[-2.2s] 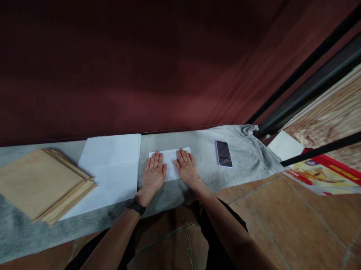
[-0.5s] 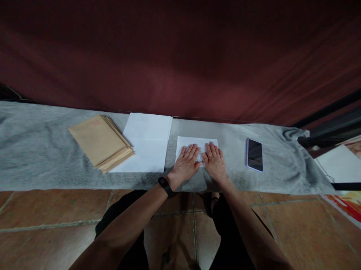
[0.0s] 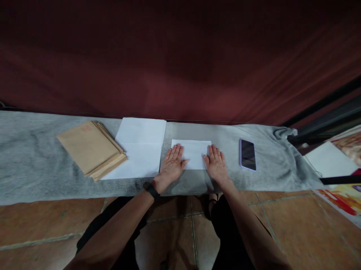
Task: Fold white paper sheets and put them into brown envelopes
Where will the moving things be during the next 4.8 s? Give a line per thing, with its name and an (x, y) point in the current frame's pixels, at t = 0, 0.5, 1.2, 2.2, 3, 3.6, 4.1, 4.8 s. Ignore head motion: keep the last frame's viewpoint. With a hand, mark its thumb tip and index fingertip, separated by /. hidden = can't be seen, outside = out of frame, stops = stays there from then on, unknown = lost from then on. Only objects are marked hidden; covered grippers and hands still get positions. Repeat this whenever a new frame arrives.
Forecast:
folded white paper sheet: (192, 154) (193, 153) (192, 154) (192, 154) (193, 154) (201, 142) (192, 155) (191, 154)
left hand: (186, 161)/(183, 148) (188, 171)/(190, 157) (181, 169)/(174, 154) (184, 151)/(180, 141) (176, 153)/(172, 141) (187, 152)/(183, 140) (174, 156)/(171, 139) (191, 167)/(185, 152)
right hand: (205, 157)/(210, 147) (191, 168)/(191, 156) (205, 165)/(210, 154) (197, 151)/(203, 142) (181, 174)/(188, 155) (215, 148)/(204, 143) (216, 153)/(217, 145) (194, 165)/(196, 153)

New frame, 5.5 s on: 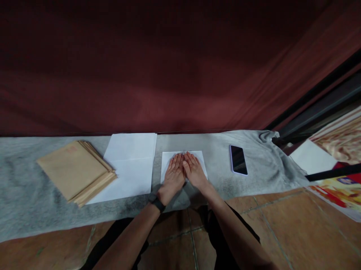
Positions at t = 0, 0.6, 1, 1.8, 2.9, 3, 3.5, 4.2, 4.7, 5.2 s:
left hand: (183, 169)/(184, 157) (179, 165)/(174, 154) (173, 166)/(166, 156) (189, 187)/(184, 171) (182, 173)/(182, 160) (182, 171)/(183, 159) (177, 166)/(174, 154) (182, 169)/(183, 157) (178, 165)/(175, 154) (175, 167)/(170, 156)
right hand: (185, 163)/(184, 155) (187, 163)/(190, 153) (195, 163)/(201, 154) (189, 179)/(191, 165) (186, 170)/(186, 159) (184, 169)/(184, 160) (189, 165)/(192, 155) (181, 164)/(181, 155) (184, 163)/(187, 153) (192, 166)/(197, 155)

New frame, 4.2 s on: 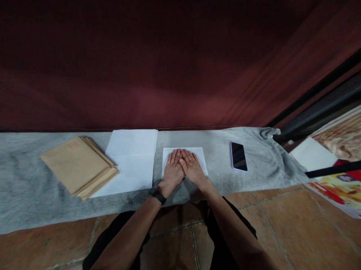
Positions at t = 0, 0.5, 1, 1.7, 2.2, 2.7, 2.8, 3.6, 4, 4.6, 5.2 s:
folded white paper sheet: (184, 162) (184, 162) (184, 162) (185, 162) (184, 162) (184, 162) (184, 162) (194, 152) (180, 166) stops
left hand: (182, 165)/(184, 153) (178, 161)/(176, 150) (175, 164)/(170, 153) (183, 179)/(184, 164) (181, 181)/(179, 165) (178, 179)/(172, 164) (178, 179)/(172, 164) (165, 159)/(160, 146) (174, 160)/(177, 152) (191, 170)/(194, 162) (177, 161)/(176, 151)
right hand: (181, 160)/(181, 152) (184, 160)/(187, 150) (192, 162)/(197, 151) (184, 176)/(185, 162) (190, 178)/(193, 164) (199, 170)/(204, 158) (200, 166)/(205, 157) (209, 152)/(207, 151) (191, 182)/(185, 181) (182, 192)/(175, 186) (180, 196)/(175, 188)

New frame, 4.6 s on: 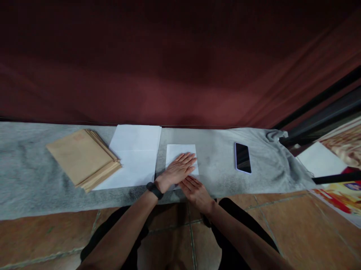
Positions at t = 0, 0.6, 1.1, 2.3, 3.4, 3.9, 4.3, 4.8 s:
left hand: (193, 168)/(196, 160) (179, 158)/(179, 148) (188, 179)/(188, 165) (177, 180)/(173, 165) (188, 164)/(190, 153) (189, 159)/(193, 150) (182, 155)/(179, 145) (190, 177)/(190, 163)
right hand: (183, 190)/(177, 183) (182, 194)/(176, 185) (189, 167)/(186, 158) (193, 178)/(195, 165) (194, 157)/(194, 150) (188, 172)/(191, 160) (192, 171)/(194, 159) (187, 162)/(187, 153)

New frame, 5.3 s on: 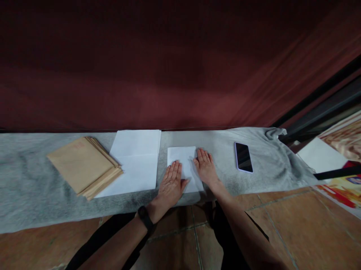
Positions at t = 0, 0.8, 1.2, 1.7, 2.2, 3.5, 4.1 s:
left hand: (187, 181)/(182, 164) (185, 190)/(177, 171) (192, 199)/(189, 177) (189, 200)/(185, 178) (190, 201)/(186, 178) (187, 162)/(184, 152) (187, 165)/(186, 154)
right hand: (194, 162)/(196, 151) (194, 184)/(196, 168) (193, 184)/(193, 169) (195, 186)/(194, 170) (198, 184)/(196, 168) (192, 183)/(191, 169) (193, 168)/(193, 158)

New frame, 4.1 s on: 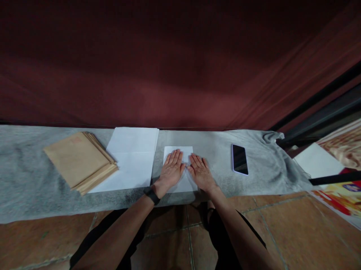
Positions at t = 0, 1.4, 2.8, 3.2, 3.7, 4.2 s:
left hand: (183, 165)/(182, 154) (185, 189)/(188, 180) (187, 180)/(184, 166) (179, 174)/(173, 160) (189, 170)/(187, 158) (180, 165)/(175, 153)
right hand: (188, 168)/(189, 158) (185, 172)/(186, 159) (186, 185)/(184, 171) (190, 183)/(190, 168) (187, 176)/(185, 163) (193, 168)/(194, 159)

